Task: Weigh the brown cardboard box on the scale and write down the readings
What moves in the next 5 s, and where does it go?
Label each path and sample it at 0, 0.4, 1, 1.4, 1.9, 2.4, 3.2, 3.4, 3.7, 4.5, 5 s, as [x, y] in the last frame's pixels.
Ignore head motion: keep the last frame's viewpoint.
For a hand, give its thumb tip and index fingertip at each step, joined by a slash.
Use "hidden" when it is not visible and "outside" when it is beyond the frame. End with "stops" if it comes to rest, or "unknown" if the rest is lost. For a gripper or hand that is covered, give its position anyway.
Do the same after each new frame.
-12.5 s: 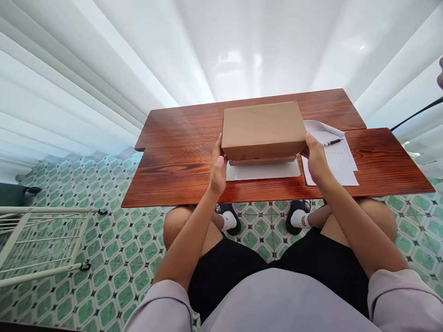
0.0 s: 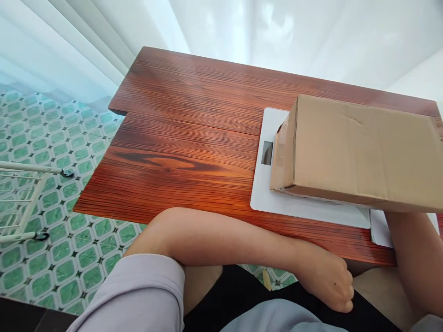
brown cardboard box: [360, 155] [360, 155] [360, 155] [360, 155] [354, 162] [352, 160] [300, 137] [253, 130] [198, 130] [186, 143] [185, 142]
left hand: [343, 295]/[331, 290] [330, 278]/[322, 282] [349, 287]/[340, 280] [350, 174]/[438, 133] [300, 153]/[287, 119] unknown

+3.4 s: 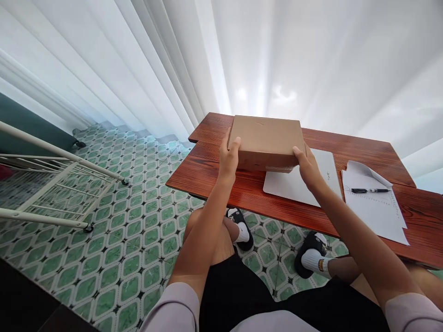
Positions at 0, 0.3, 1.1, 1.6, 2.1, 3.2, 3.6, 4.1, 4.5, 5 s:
brown cardboard box: [267, 143] [243, 142] [234, 150] [233, 150] [240, 150] stops
black pen: [370, 191] [370, 191] [370, 191] [370, 191] [370, 191] [362, 189] [381, 193] [442, 204] [413, 197] [442, 206]
left hand: [238, 137]/[234, 127] [217, 139]/[213, 128] [209, 149]/[206, 138] [209, 148]/[200, 137] [247, 150]/[241, 128] [368, 241]/[390, 248] [399, 246]/[406, 247] [384, 228]/[383, 230] [386, 231]/[383, 230] [383, 229]/[393, 222]
right hand: [295, 147]/[290, 139] [269, 145]/[267, 135] [256, 151]/[254, 141] [254, 151]/[255, 142] [311, 147]/[307, 137] [374, 193]/[367, 187] [383, 192]/[382, 188] [406, 188]/[401, 194] [378, 184]/[377, 193] [398, 194]/[403, 204]

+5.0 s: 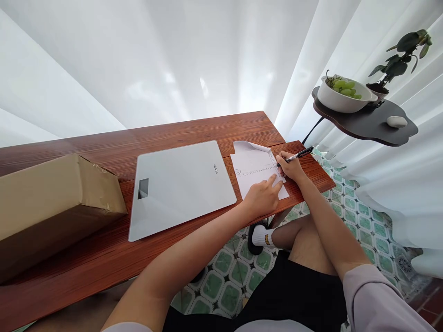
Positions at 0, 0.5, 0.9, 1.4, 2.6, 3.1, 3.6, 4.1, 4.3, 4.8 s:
black pen: [295, 156] [292, 156] [292, 156] [292, 156] [262, 162] [252, 159] [249, 164] stops
left hand: [275, 194]/[280, 183] [275, 194]/[279, 183] [275, 194]/[278, 183] [275, 194]/[279, 183] [282, 198]/[283, 201] [283, 198]/[285, 200] [283, 200]/[281, 202] [232, 215]/[231, 214] [181, 224]/[181, 220] outside
right hand: [274, 158]/[280, 164] [275, 158]/[280, 165] [276, 159]/[280, 165] [276, 159]/[280, 165] [268, 162]/[268, 155] [265, 161]/[262, 156] unknown

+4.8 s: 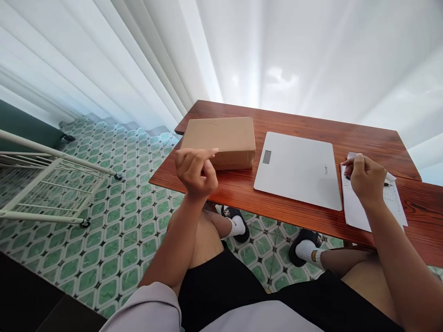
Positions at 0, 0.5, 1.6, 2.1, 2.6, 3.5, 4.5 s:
brown cardboard box: [220, 142] [220, 142] [220, 143] [219, 141] [224, 136] [294, 135] [318, 154]
left hand: [209, 160]/[218, 151] [170, 146]/[164, 135] [187, 147]/[187, 137] [185, 148]/[184, 136] [188, 146]/[188, 133] [248, 150]/[251, 131] [275, 168]/[278, 146]
right hand: [359, 156]/[343, 169] [282, 139]/[280, 128] [249, 141]/[246, 134] [245, 145]/[246, 133] [254, 142]/[253, 128] [332, 148]/[326, 134] [362, 164]/[344, 157]

